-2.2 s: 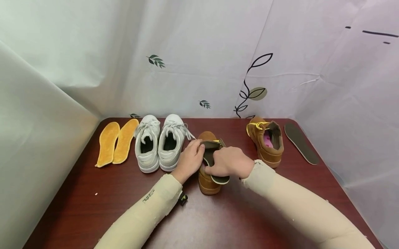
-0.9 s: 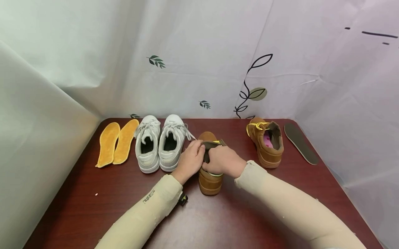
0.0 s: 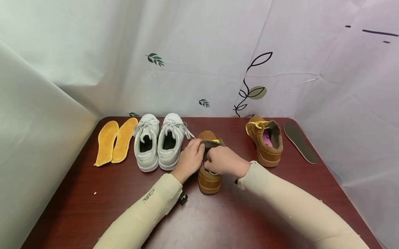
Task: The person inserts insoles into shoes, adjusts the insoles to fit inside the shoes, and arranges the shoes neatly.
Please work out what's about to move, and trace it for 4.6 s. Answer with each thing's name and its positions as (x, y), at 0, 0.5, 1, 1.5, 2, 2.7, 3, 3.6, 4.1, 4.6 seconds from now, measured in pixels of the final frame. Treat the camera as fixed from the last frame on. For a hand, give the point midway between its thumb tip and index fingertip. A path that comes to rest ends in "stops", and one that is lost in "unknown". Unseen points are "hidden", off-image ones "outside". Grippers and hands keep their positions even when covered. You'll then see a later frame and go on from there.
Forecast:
brown shoe with yellow laces: (209, 173) (208, 168) (209, 164) (209, 164) (210, 163) (209, 163) (210, 160) (210, 161) (212, 156) (220, 143)
dark olive insole: (208, 159) (209, 155) (210, 162) (209, 163) (209, 163) (209, 162) (210, 161) (210, 161) (212, 161) (220, 149)
left hand: (201, 142) (201, 142) (201, 143) (201, 142) (201, 142) (202, 143) (200, 141) (193, 152) (195, 151) (203, 144)
right hand: (209, 167) (208, 170) (216, 169) (216, 172) (215, 171) (211, 165) (206, 184) (210, 190) (209, 189) (217, 176)

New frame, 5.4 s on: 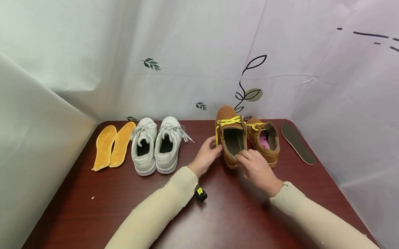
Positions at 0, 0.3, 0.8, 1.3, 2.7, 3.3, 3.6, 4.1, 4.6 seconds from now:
brown shoe with yellow laces: (232, 136) (235, 138) (239, 141) stops
dark olive insole: (233, 142) (236, 142) (241, 140) stops
left hand: (219, 141) (223, 145) (232, 153) (231, 155) (200, 157) (196, 161) (196, 164) stops
right hand: (234, 163) (237, 163) (242, 159) (242, 152) (266, 155) (268, 163) (269, 163) (269, 164) (273, 162)

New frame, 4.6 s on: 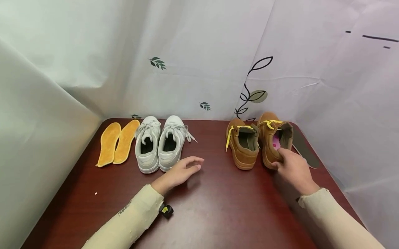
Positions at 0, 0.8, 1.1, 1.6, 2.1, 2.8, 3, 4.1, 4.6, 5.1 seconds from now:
brown shoe with yellow laces: (275, 140) (270, 124) (256, 127) (232, 135) (215, 147) (207, 156) (209, 159) (208, 161) stops
left hand: (199, 166) (200, 163) (202, 163) (207, 157) (200, 149) (196, 153) (198, 154) (195, 151) (202, 143) (200, 145)
right hand: (276, 164) (272, 160) (262, 163) (238, 171) (220, 181) (208, 183) (210, 188) (204, 188) stops

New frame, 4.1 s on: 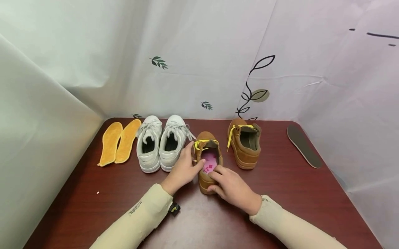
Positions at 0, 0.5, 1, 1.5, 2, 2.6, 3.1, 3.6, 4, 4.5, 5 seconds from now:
dark olive insole: (304, 147) (304, 147) (304, 147) (304, 147) (304, 147) (300, 143) (298, 141) (300, 142) (300, 145) (298, 149) (297, 149)
left hand: (196, 151) (203, 143) (201, 145) stops
right hand: (205, 187) (206, 187) (206, 187) (207, 187) (217, 172) (271, 136) (297, 141) (302, 146) (301, 150) stops

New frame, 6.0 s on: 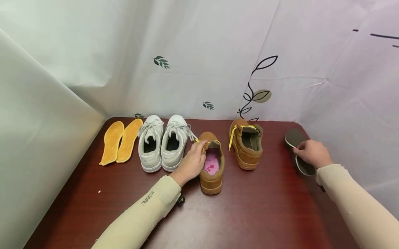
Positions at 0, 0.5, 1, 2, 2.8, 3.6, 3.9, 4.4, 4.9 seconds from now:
dark olive insole: (299, 151) (296, 145) (279, 144) (240, 171) (229, 175) (218, 171) (217, 176) (217, 174) (214, 171)
right hand: (296, 152) (290, 145) (275, 145) (233, 174) (222, 176) (210, 170) (208, 173) (212, 173) (210, 168)

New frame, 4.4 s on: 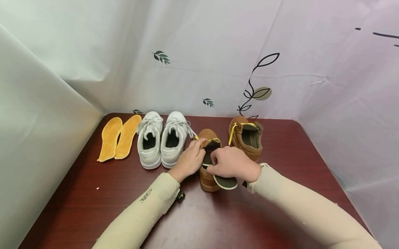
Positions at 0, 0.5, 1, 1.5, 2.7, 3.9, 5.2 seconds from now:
dark olive insole: (219, 172) (216, 169) (215, 168) (214, 171) (211, 163) (208, 160) (211, 159)
right hand: (213, 171) (211, 166) (209, 174) (211, 167) (209, 167) (210, 165) (205, 179)

